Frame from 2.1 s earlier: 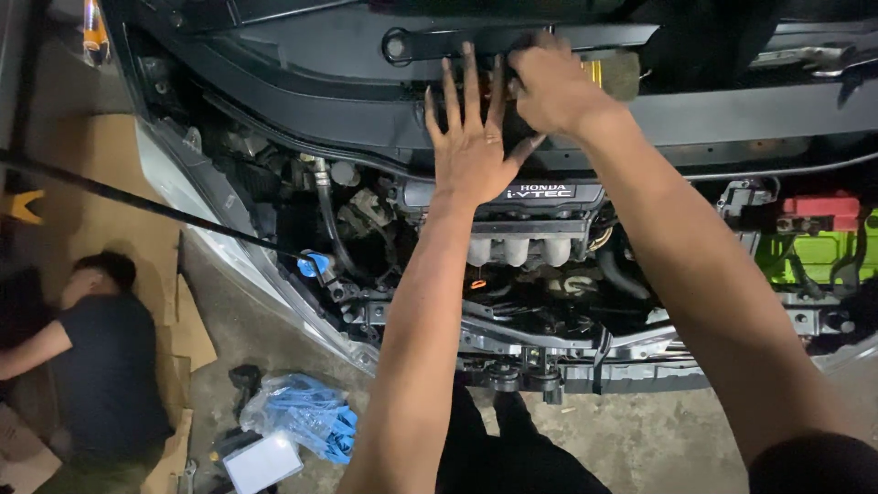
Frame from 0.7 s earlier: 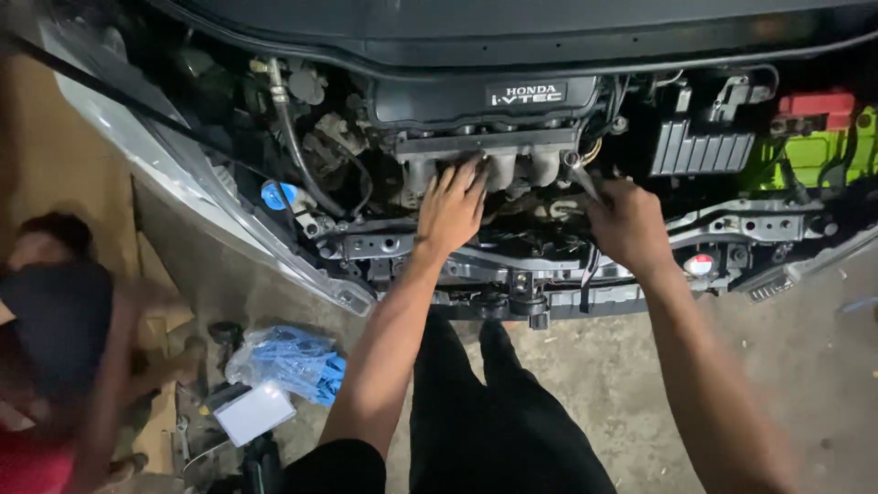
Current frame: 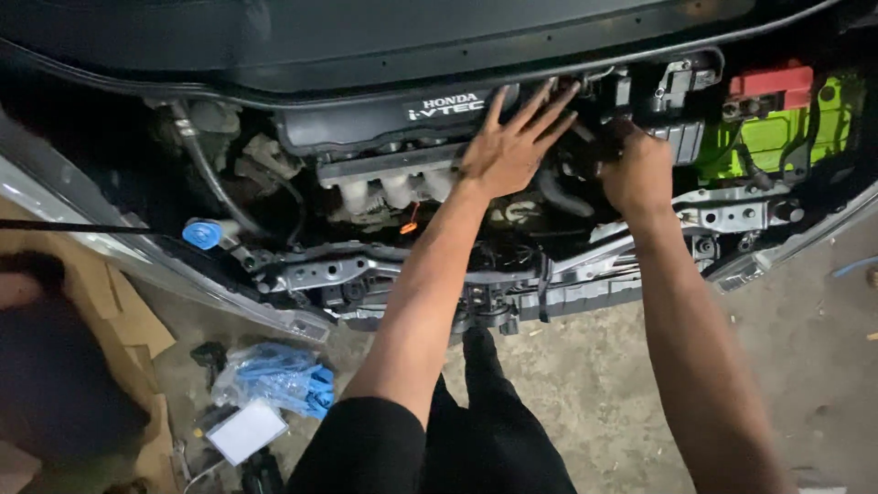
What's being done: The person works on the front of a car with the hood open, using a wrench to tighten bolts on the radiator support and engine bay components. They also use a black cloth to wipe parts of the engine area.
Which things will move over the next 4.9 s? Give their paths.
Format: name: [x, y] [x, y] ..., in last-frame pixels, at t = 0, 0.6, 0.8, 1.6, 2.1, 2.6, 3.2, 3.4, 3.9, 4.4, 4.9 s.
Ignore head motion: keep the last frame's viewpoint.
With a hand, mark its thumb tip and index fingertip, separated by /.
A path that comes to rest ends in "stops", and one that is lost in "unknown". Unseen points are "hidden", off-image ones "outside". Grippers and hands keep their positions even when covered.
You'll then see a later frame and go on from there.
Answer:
silver ratchet wrench: [587, 136] [579, 150] [575, 149] [579, 156] [568, 159] [563, 162] [580, 161] [557, 165] [567, 162] [572, 162] [552, 171]
left hand: [545, 139]/[573, 106] [540, 152]/[565, 125] [529, 162]/[558, 131] [526, 164]/[563, 123] [530, 164]/[572, 119] [525, 164]/[559, 131] stops
right hand: [613, 158]/[610, 137] [603, 159]/[607, 141] [597, 169]/[616, 140] [598, 176]/[598, 198] [572, 187]/[561, 199] [569, 190]/[560, 204] [594, 170]/[579, 195] [563, 192]/[552, 213] [578, 188]/[569, 213] [581, 181]/[573, 195] [559, 197]/[552, 206]

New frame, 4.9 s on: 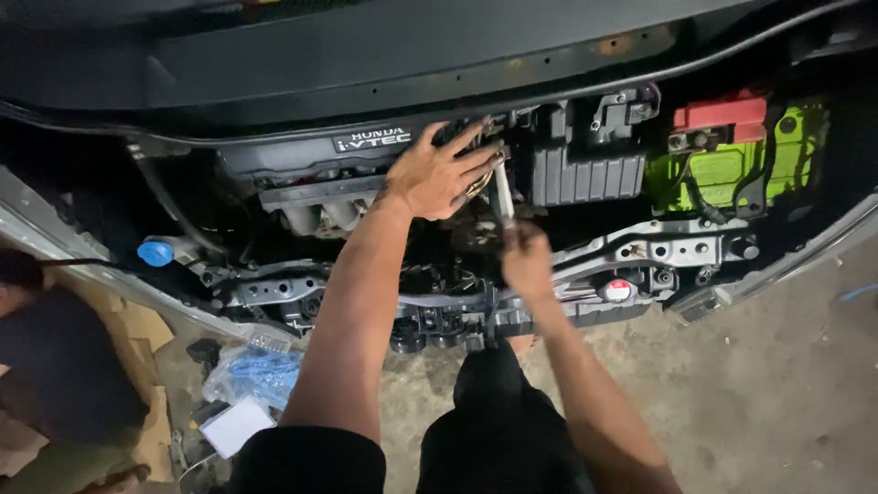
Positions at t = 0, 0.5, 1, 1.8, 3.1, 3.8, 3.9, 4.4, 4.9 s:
silver ratchet wrench: [503, 195] [498, 190] [501, 196] [502, 190] [626, 213] [609, 169] [605, 166] [610, 171] [603, 173]
left hand: [462, 195]/[495, 161] [462, 194]/[494, 162] [465, 196]/[494, 163] [466, 192]/[493, 160] [510, 187]/[525, 144] [601, 123]/[590, 117] [598, 121]/[587, 117] [600, 118]/[587, 118] [604, 119]/[589, 121]
right hand: [508, 222]/[504, 230] [502, 211]/[490, 239] [508, 220]/[497, 233] [505, 215]/[493, 234] [642, 238]/[625, 279] [623, 191]/[619, 210] [621, 192]/[612, 210] [630, 188]/[629, 210] [610, 194]/[602, 219]

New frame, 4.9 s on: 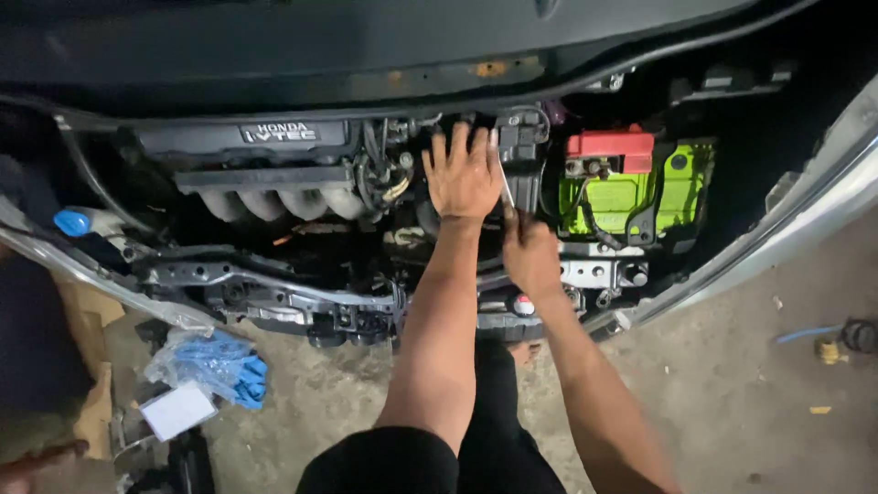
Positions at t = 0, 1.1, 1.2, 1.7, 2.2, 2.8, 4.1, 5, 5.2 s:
silver ratchet wrench: [505, 188] [508, 189] [506, 188] [510, 189] [513, 185] [506, 186] [533, 157] [526, 160] [532, 156]
left hand: [494, 135]/[484, 135] [493, 137]/[482, 134] [493, 135]/[483, 134] [492, 136]/[483, 135] [492, 137]/[481, 137] [492, 137]/[479, 132] [492, 155]/[513, 126] [485, 149]/[515, 121] [492, 153]/[518, 123]
right hand: [507, 208]/[504, 232] [512, 213]/[515, 229] [509, 211]/[510, 239] [520, 213]/[521, 240] [525, 205]/[538, 236] [515, 209]/[514, 239] [536, 182]/[535, 205] [516, 183]/[512, 221] [541, 176]/[544, 205]

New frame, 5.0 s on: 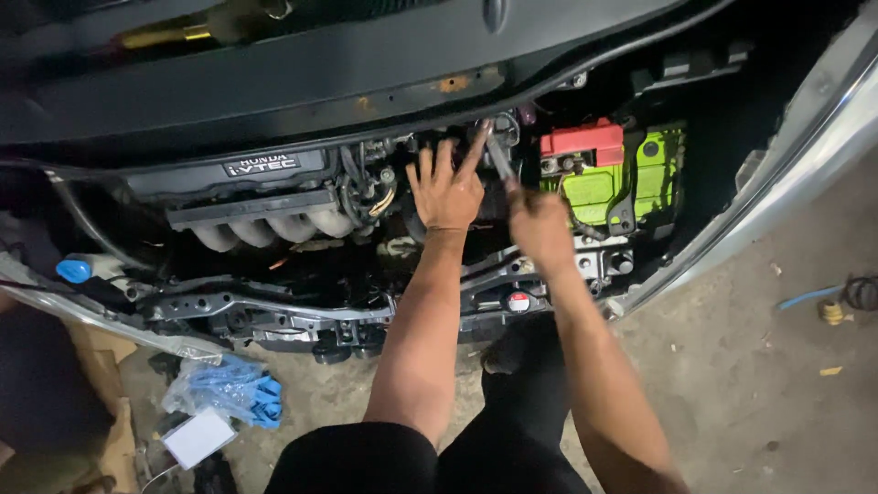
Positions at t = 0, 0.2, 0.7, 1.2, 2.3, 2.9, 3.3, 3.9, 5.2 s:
silver ratchet wrench: [502, 165] [508, 159] [542, 156] [547, 124] [534, 128] [580, 118] [596, 107] [592, 105] [602, 119]
left hand: [462, 158]/[486, 128] [467, 162]/[489, 130] [462, 156]/[460, 124] [469, 166]/[461, 125] [463, 162]/[456, 123] [462, 163]/[457, 125] [466, 165]/[457, 123] [521, 166]/[520, 156] [596, 74]/[578, 120]
right hand: [494, 188]/[496, 224] [518, 178]/[526, 205] [566, 193]/[556, 201] [554, 137]/[568, 144] [536, 149]/[554, 168] [594, 151]/[587, 178] [613, 132]/[620, 169] [605, 134]/[610, 159] [598, 128]/[605, 160]

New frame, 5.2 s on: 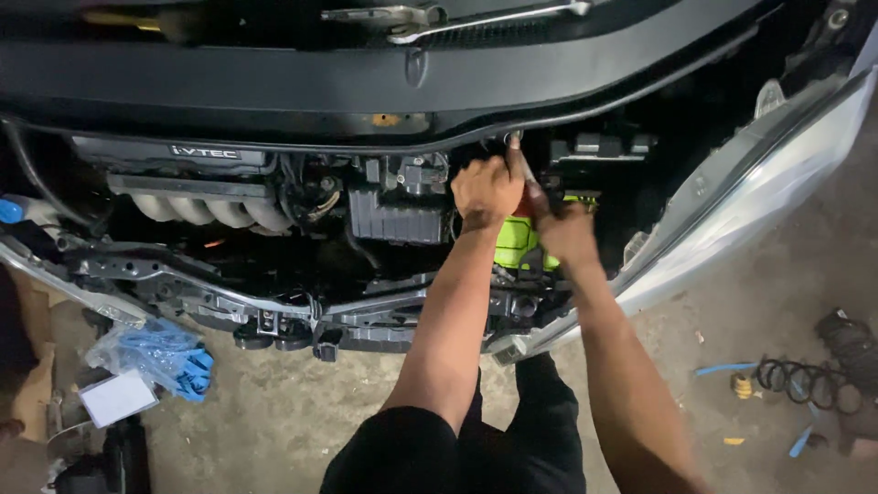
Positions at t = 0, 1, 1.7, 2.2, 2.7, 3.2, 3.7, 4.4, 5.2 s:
silver ratchet wrench: [528, 174] [535, 172] [674, 214] [876, 36] [863, 51] [853, 69] [818, 88] [853, 79] outside
left hand: [521, 135]/[509, 171] [516, 142]/[504, 173] [536, 168]/[523, 162] outside/[774, 72] outside/[784, 50] outside/[792, 47] outside/[787, 58] outside/[790, 53] outside/[780, 17]
right hand: [520, 182]/[528, 211] [561, 198]/[562, 211] [703, 266]/[682, 265] outside outside [871, 107]/[839, 132] [819, 127]/[787, 154] [875, 114]/[840, 151] outside/[869, 147]

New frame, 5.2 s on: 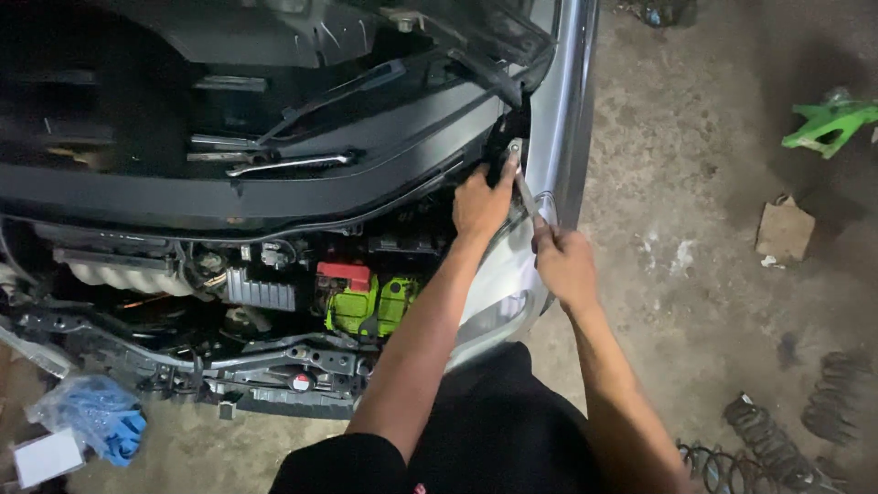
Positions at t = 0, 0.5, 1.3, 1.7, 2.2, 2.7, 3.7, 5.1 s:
silver ratchet wrench: [527, 198] [520, 186] [523, 184] [524, 185] [518, 194] [518, 189] [415, 308] [329, 306]
left hand: [514, 161]/[492, 166] [517, 140]/[509, 169] [514, 142]/[509, 171] [513, 143]/[507, 169] [514, 143]/[507, 165] [505, 144]/[504, 174] [334, 340]/[326, 322] [314, 279]/[271, 266]
right hand: [545, 219]/[534, 252] [525, 208]/[515, 240] [528, 211]/[520, 234] [528, 209]/[524, 241] [515, 214]/[508, 241] [517, 206]/[521, 237] [428, 341]/[424, 352] [327, 323]/[334, 330]

